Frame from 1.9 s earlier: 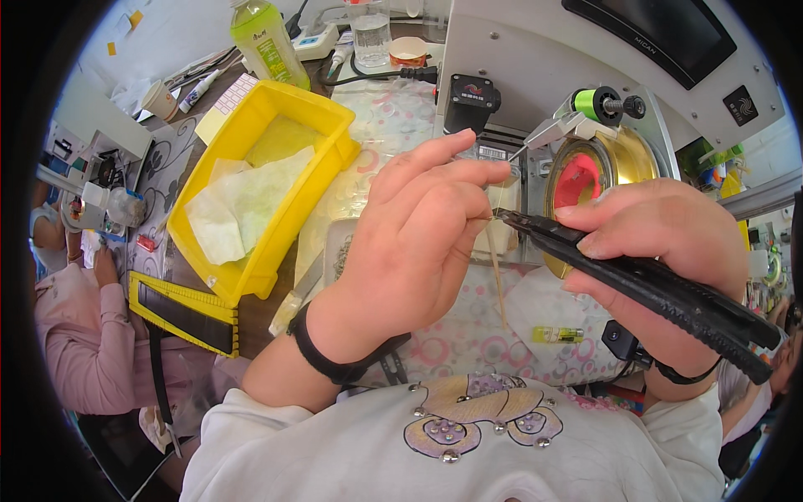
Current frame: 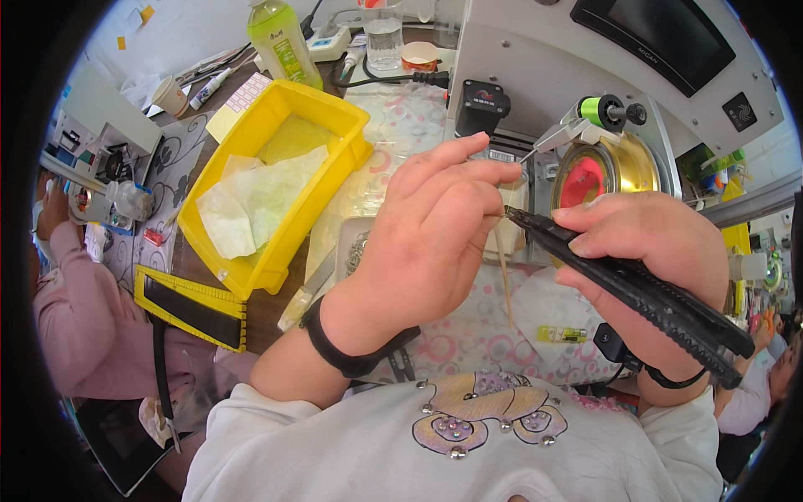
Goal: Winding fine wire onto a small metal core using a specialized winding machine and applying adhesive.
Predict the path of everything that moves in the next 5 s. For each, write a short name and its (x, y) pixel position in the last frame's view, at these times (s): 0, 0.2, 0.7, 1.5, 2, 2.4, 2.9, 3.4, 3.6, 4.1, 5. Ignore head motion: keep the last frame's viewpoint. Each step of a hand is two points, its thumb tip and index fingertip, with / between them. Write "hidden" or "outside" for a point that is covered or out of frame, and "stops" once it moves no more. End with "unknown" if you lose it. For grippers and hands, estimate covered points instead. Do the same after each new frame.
black tweezer-style cutting tool: (634, 284) (658, 290) (579, 336) (554, 293) stops
small metal hook with green winding: (506, 213) (505, 219) hidden hidden hidden (670, 389) (684, 406) (683, 410) (681, 409) (679, 410) (675, 444)
left hand: (483, 214)/(494, 206) (483, 217)/(495, 208) (483, 213)/(493, 206) (542, 190)/(550, 178) (559, 248)/(588, 225) (670, 390)/(658, 383) (662, 407)/(678, 408) (658, 406)/(686, 404) (655, 408)/(687, 401) (652, 392)/(681, 400) (662, 433)/(679, 433)
right hand: (557, 286)/(584, 249) (595, 307)/(624, 269) (606, 347)/(605, 335) (579, 206)/(569, 196) (661, 261)/(668, 258) (671, 367)/(693, 376) (681, 398)/(708, 399) (678, 427)/(681, 411) (674, 425)/(680, 410) (677, 420)/(684, 412) (674, 454)/(671, 448)

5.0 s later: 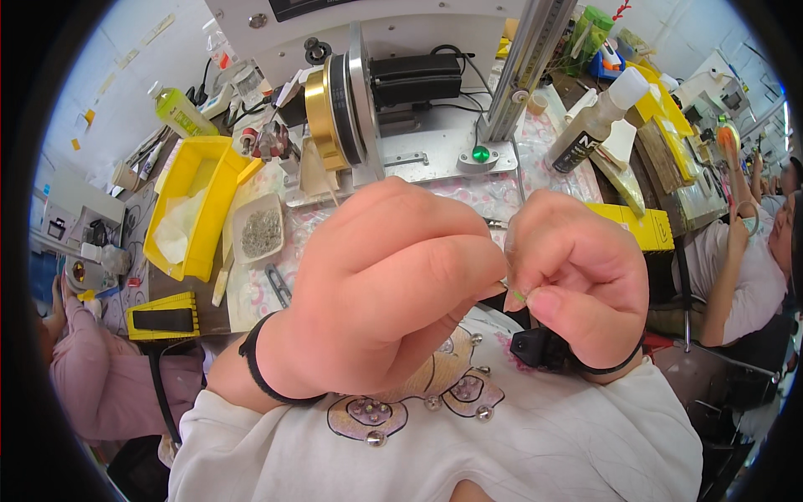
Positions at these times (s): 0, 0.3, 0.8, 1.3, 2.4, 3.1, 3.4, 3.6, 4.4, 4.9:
small metal hook with green winding: (516, 294) (522, 302) (518, 278) (520, 268) (488, 259) (353, 250) (269, 245) (282, 240) (478, 304) (514, 308)
left hand: (467, 277)/(489, 267) (482, 287)/(498, 276) (468, 262)/(492, 253) (455, 252)/(490, 246) (444, 255)/(467, 245) (406, 236)/(425, 214) (276, 229)/(279, 222) (290, 230)/(283, 223) (435, 297)/(460, 293) (493, 303)/(516, 301)
right hand: (532, 313)/(524, 305) (546, 326)/(530, 315) (529, 299)/(528, 289) (534, 291)/(528, 274) (491, 265)/(496, 245) (484, 238)/(481, 193) (515, 119)/(521, 91) (519, 96)/(530, 85) (513, 313)/(508, 282) (531, 328)/(538, 316)

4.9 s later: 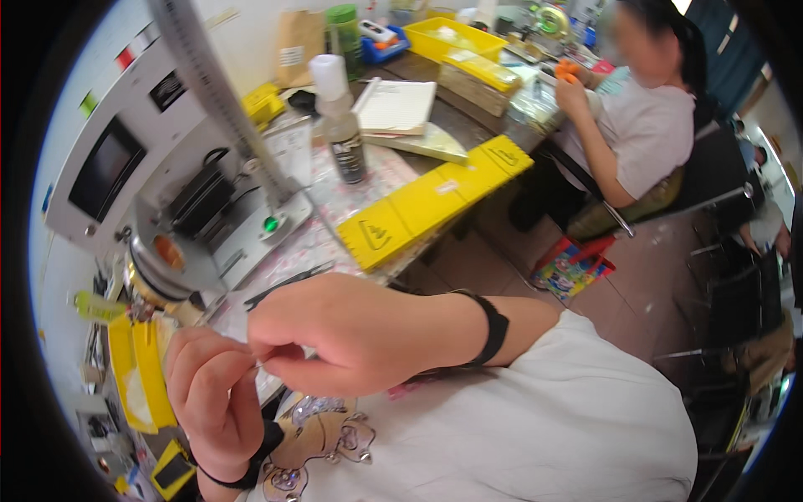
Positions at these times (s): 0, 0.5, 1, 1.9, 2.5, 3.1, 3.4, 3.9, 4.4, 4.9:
small metal hook with green winding: (257, 361) (400, 262) (461, 220) (461, 217) hidden hidden hidden hidden hidden hidden
left hand: (250, 363)/(246, 358) (354, 299)/(365, 240) (365, 280)/(370, 229) (369, 274)/(376, 230) (320, 317)/(314, 275) (179, 388)/(175, 382) (190, 383)/(187, 374) (187, 379)/(184, 376) (188, 374)/(185, 369) (180, 368)/(179, 365)
right hand: (288, 369)/(291, 356) (493, 204)/(492, 203) (463, 226)/(464, 226) (462, 227)/(467, 218) (528, 215)/(498, 184) (215, 394)/(214, 389) (191, 382)/(193, 377) (211, 370)/(207, 366) (193, 360)/(193, 357) (179, 357)/(180, 352)

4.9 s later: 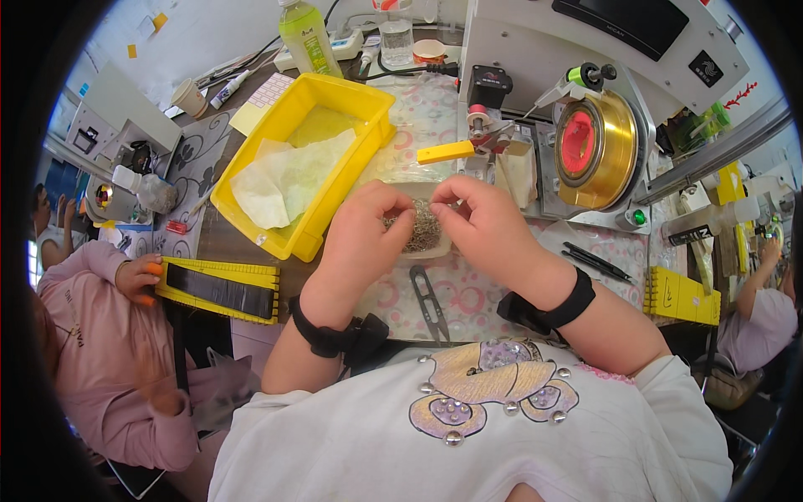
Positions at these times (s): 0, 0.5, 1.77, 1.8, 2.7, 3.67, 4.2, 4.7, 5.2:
small bare metal hook: (425, 205) (430, 204) (427, 203) (426, 203) (416, 201) (386, 190) (409, 199) (434, 225) (417, 213)
left hand: (408, 216)/(406, 210) (392, 212)/(395, 202) (416, 210)/(415, 204) (415, 210)/(415, 204) (407, 208)/(403, 202) (380, 196)/(378, 193) (397, 203)/(402, 200) (425, 234)/(429, 228) (403, 218)/(407, 212)
right hand: (438, 211)/(439, 205) (439, 208)/(439, 201) (435, 215)/(432, 194) (435, 215)/(432, 194) (443, 206)/(439, 189) (451, 214)/(427, 170) (448, 202)/(433, 172) (450, 208)/(436, 176) (458, 201)/(452, 172)

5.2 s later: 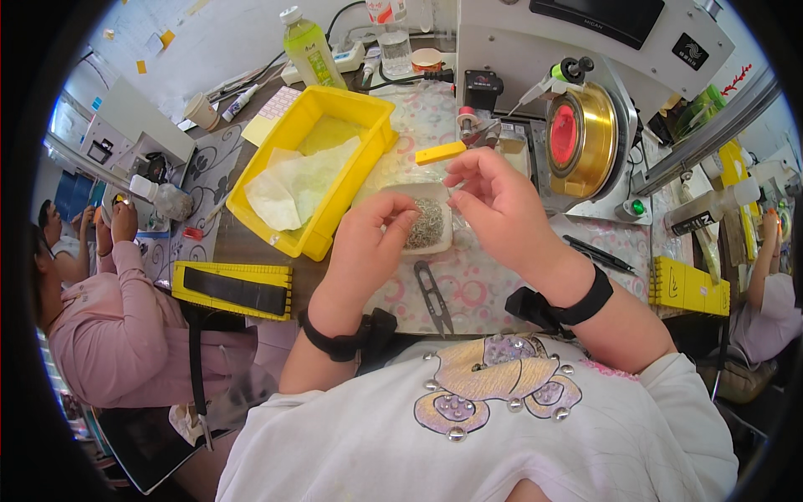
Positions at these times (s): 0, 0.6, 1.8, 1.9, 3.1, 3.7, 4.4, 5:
small bare metal hook: (419, 212) (422, 215) (452, 216) (455, 214) (493, 121) (489, 119) (497, 126) (516, 183)
left hand: (407, 217)/(410, 211) (405, 218)/(403, 209) (435, 228)/(435, 212) (439, 228)/(439, 213) (480, 118)/(477, 114) (476, 112)/(473, 107) (465, 114)/(468, 109) (500, 190)/(501, 180)
right hand: (456, 198)/(449, 171) (434, 225)/(436, 218) (462, 225)/(465, 225) (462, 224)/(465, 224) (504, 127)/(497, 132) (493, 123)/(487, 129) (497, 136)/(496, 142) (512, 184)/(527, 177)

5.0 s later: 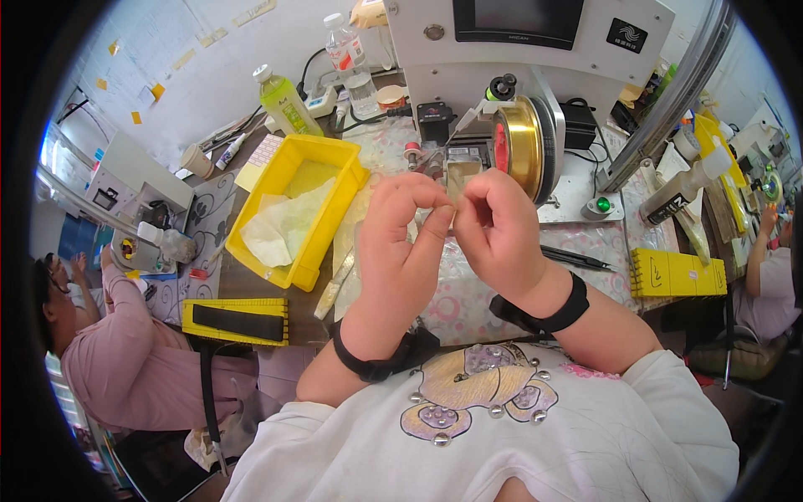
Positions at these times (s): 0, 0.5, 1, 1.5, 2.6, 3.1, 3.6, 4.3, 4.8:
small bare metal hook: (457, 203) (462, 193) (443, 192) (437, 198) (442, 148) stops
left hand: (442, 212)/(440, 204) (358, 234)/(368, 226) (417, 220)/(413, 204) (426, 205)/(423, 196) (429, 150)/(429, 144) (351, 122)/(358, 120) (402, 161)/(394, 134) (432, 171)/(431, 143) (315, 123)/(334, 119)
right hand: (455, 205)/(467, 196) (460, 202)/(466, 200) (446, 192)/(450, 201) (444, 192)/(446, 203) (446, 148)/(443, 154) stops

